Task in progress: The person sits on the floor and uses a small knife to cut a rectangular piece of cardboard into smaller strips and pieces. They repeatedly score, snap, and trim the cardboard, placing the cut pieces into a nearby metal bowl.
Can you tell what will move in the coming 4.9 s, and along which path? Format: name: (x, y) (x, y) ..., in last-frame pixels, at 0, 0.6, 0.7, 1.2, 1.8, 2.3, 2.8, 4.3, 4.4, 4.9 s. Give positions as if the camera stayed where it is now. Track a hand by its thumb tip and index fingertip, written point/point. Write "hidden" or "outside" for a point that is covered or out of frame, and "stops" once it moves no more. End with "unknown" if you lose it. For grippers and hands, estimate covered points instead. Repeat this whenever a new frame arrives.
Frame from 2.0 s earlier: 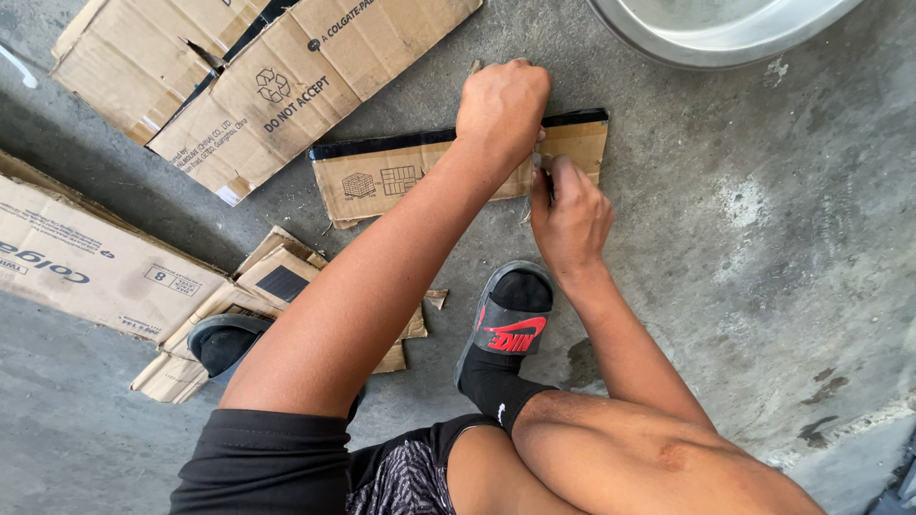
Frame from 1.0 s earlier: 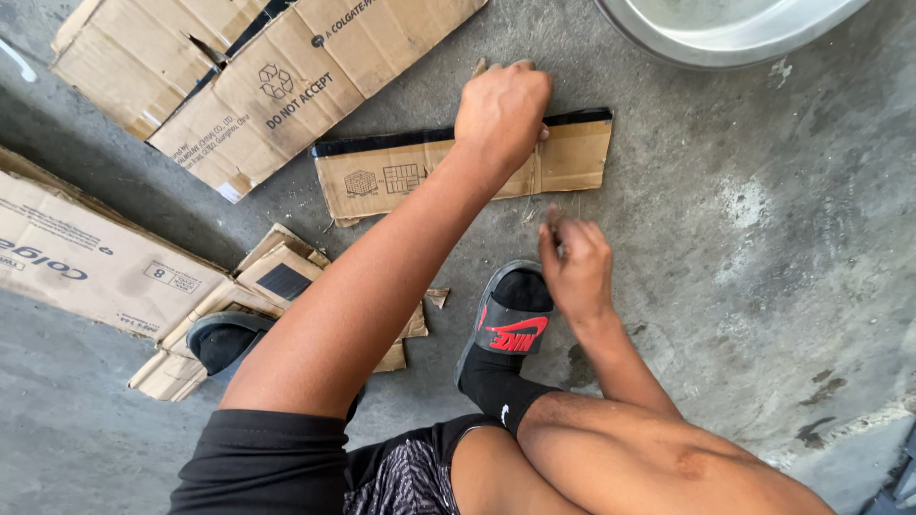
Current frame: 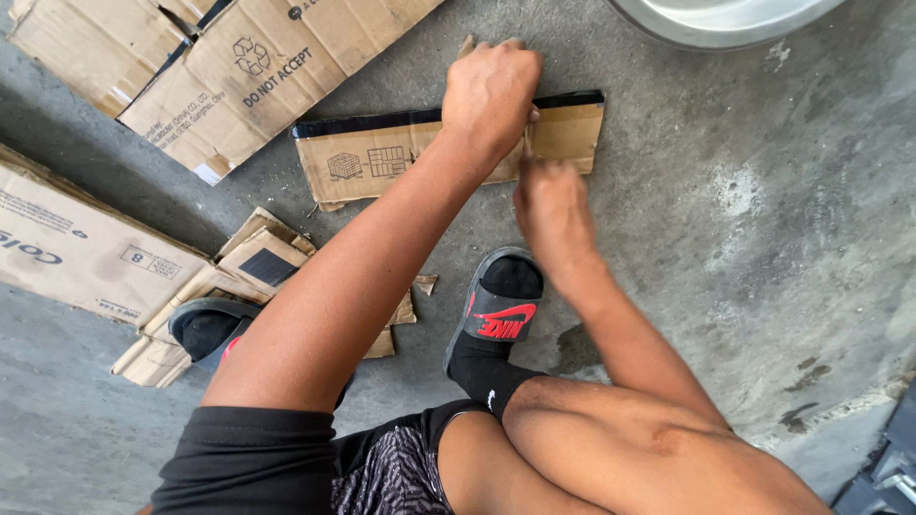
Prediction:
narrow cardboard strip with black tape: (426, 152) (442, 152) (446, 176) (503, 251) (446, 190) (466, 150) (463, 149) (456, 146) stops
utility knife blade: (527, 150) (632, 246) (633, 240) (646, 249) (637, 237) (585, 206) (543, 145) (548, 187) (547, 204) (554, 204)
left hand: (525, 102)/(520, 85) (514, 160)/(516, 89) (505, 180)/(509, 106) (528, 231)/(524, 228) (518, 163)/(501, 129) (527, 133)/(551, 83) (510, 140)/(537, 111) (514, 142)/(537, 118) (532, 174)/(547, 156) (539, 152)/(544, 157)
right hand: (523, 192)/(521, 168) (620, 253)/(640, 243) (598, 246)/(613, 232) (559, 272)/(548, 239) (631, 240)/(643, 236) (593, 203)/(586, 194) (546, 152)/(547, 147) (557, 170)/(538, 188) (555, 177)/(534, 199) (556, 195)/(542, 206)

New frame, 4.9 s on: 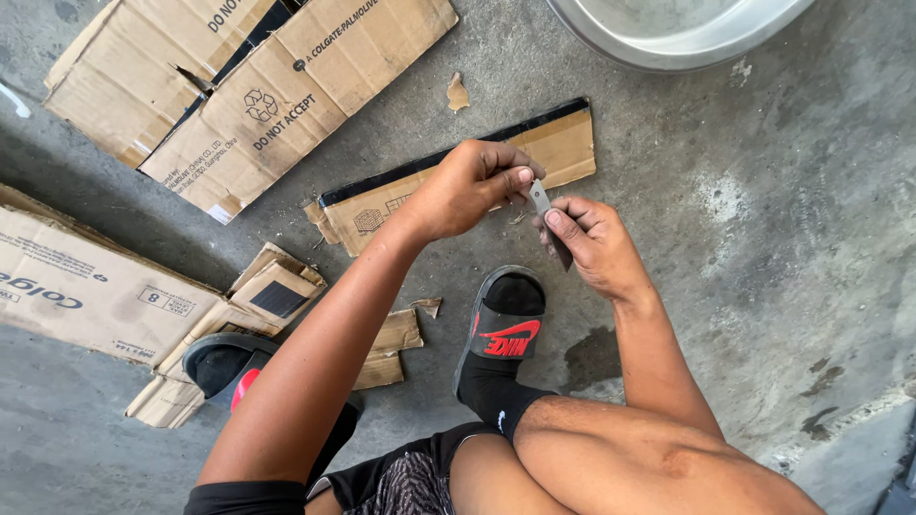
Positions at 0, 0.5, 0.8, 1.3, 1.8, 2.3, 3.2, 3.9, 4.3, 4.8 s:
utility knife blade: (550, 222) (551, 223) (572, 180) (534, 171) (529, 170) (529, 161) (537, 207) (529, 168) (531, 168) (523, 173)
left hand: (532, 174)/(537, 179) (530, 180)/(531, 176) (504, 165)/(502, 148) (500, 160)/(505, 125) (498, 157)/(503, 123) (497, 154)/(503, 120) (489, 155)/(505, 123) (499, 159)/(503, 131) stops
right hand: (551, 213)/(539, 224) (564, 208)/(552, 190) (571, 193)/(559, 202) (538, 183)/(542, 199) (529, 182)/(538, 187) (532, 169)/(540, 157) (533, 210)/(532, 188) (529, 177)/(529, 158) (529, 175)/(530, 156) (526, 187)/(523, 165)

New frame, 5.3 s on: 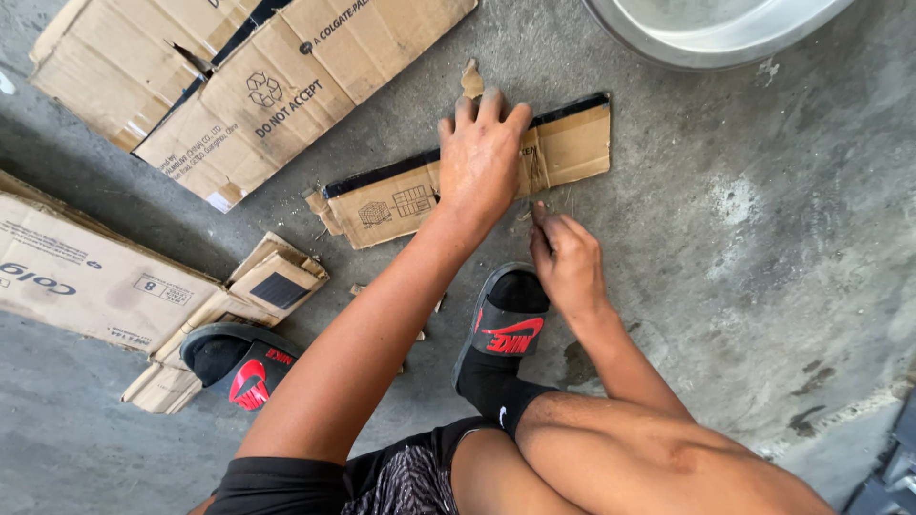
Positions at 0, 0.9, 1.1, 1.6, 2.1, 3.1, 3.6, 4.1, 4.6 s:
narrow cardboard strip with black tape: (469, 170) (470, 171) (469, 171) (469, 170) (470, 170) (549, 262) (539, 283) (526, 266) (543, 263)
utility knife blade: (540, 222) (554, 211) (546, 177) (543, 173) (569, 229) hidden hidden hidden hidden
left hand: (503, 152)/(520, 119) (502, 152)/(519, 119) (506, 157)/(518, 120) (505, 161)/(519, 117) (523, 168)/(517, 116) (546, 240)/(565, 224) (551, 278)/(569, 220) (533, 267)/(548, 218) (534, 281)/(549, 246)
right hand: (537, 230)/(537, 206) (545, 211)/(548, 187) (544, 188)/(549, 164) (540, 180)/(541, 162) (564, 233)/(574, 213) (580, 286)/(571, 233) (572, 296)/(552, 278) (570, 285)/(555, 266) (597, 287)/(571, 284)

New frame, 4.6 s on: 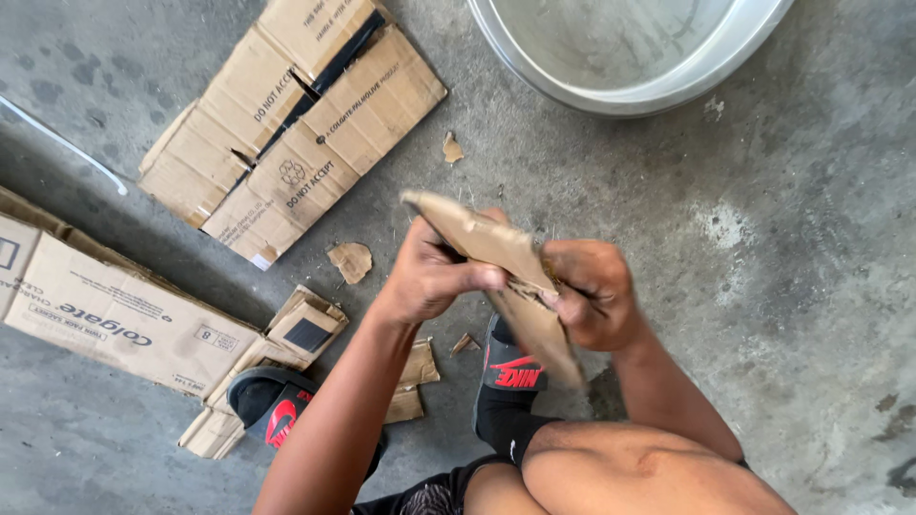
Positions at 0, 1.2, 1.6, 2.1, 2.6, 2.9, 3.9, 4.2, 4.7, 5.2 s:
narrow cardboard strip with black tape: (504, 279) (501, 330) (432, 244) (302, 152) (427, 226) (445, 221) (593, 225) (547, 222) (523, 184) (513, 163)
wide cardboard panel with recycling logo: (325, 152) (325, 152) (325, 152) (325, 152) (436, 200) (443, 205) (585, 205) (541, 198) (519, 164) hidden
thin cardboard sliver: (532, 290) (565, 267) (626, 192) (634, 189) stops
left hand: (489, 291)/(505, 264) (480, 310)/(513, 292) (458, 188)/(437, 185) (368, 203)/(281, 76) (423, 277)/(408, 172) (448, 262)/(455, 168) (469, 223)/(442, 144) (445, 205)/(417, 164) (426, 177)/(391, 139) (443, 178)/(456, 141)
right hand: (551, 295)/(539, 299) (587, 269)/(574, 273) (608, 231)/(652, 195) (539, 252)/(573, 208) (590, 166)/(548, 145) (546, 203)/(546, 181) (715, 257)/(713, 223) (654, 233)/(696, 183) (610, 194)/(656, 146) (598, 156)/(652, 127)

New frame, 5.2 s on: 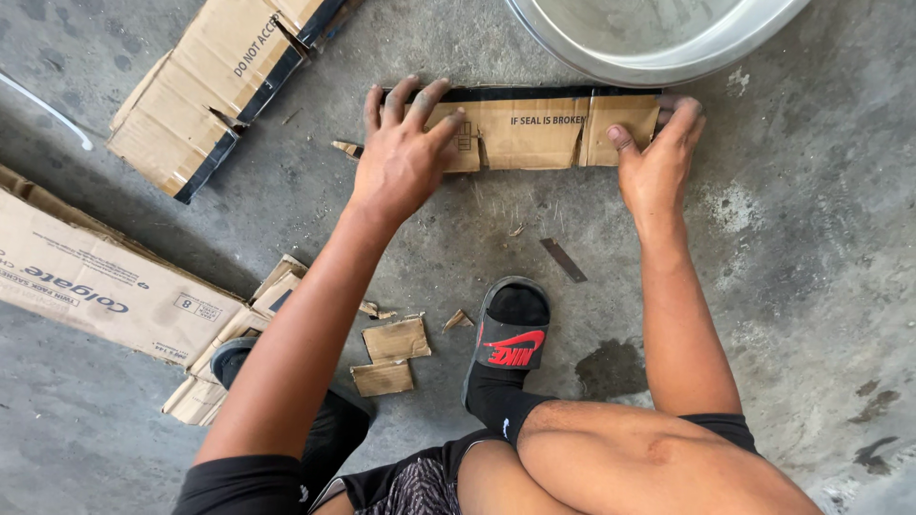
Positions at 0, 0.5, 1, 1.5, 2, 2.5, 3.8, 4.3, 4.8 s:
narrow cardboard strip with black tape: (518, 132) (516, 131) (513, 131) (508, 136) (504, 138) (509, 134) (484, 147) (246, 128) (385, 190)
utility knife blade: (563, 259) (560, 259) (607, 178) (587, 148) (581, 140) hidden hidden (658, 175) (658, 175)
left hand: (442, 144)/(458, 104) (453, 181)/(458, 121) (477, 153)/(511, 131) (538, 166)/(537, 152) (551, 142)/(554, 130) (554, 161)/(549, 146) (500, 173)/(548, 142) (285, 194)/(276, 97) (406, 243)/(436, 171)
right hand: (609, 128)/(670, 99) (559, 270)/(574, 259) (609, 203)/(613, 186) (591, 166)/(591, 159) (588, 160)/(590, 159) (575, 188)/(580, 182) (667, 201)/(700, 181) (544, 141)/(610, 87) (535, 206)/(524, 191)

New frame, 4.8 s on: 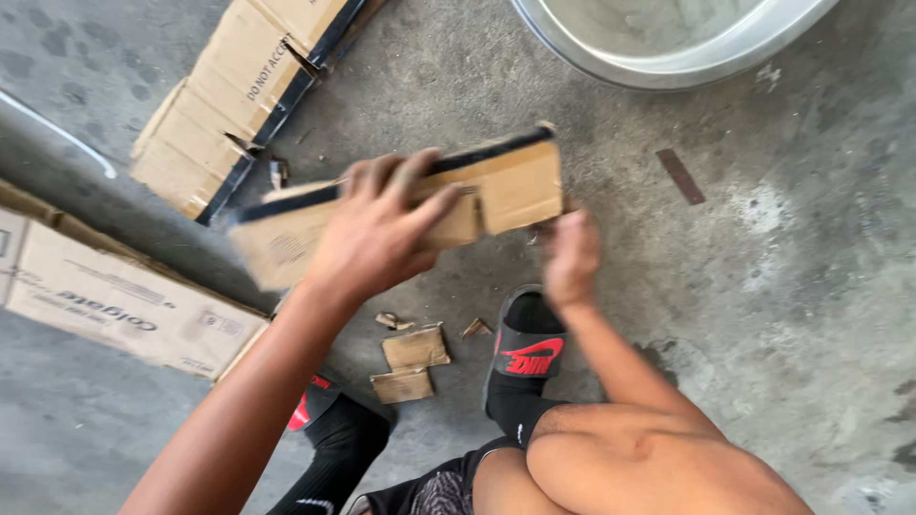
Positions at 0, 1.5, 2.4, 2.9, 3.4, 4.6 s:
narrow cardboard strip with black tape: (401, 207) (457, 183) (464, 179) (478, 174) stops
utility knife blade: (680, 176) (680, 176) (675, 178) (553, 183) (549, 182) (527, 255)
left hand: (424, 261)/(451, 190) (485, 225)/(511, 173) (490, 215)/(513, 167) (504, 198)/(523, 161) (511, 189)/(525, 160) (506, 185)/(526, 153)
right hand: (554, 216)/(542, 201) (590, 209)/(603, 173) (671, 185)/(688, 181) (554, 198)/(556, 199) (548, 195)/(549, 202) (524, 245)/(529, 255)

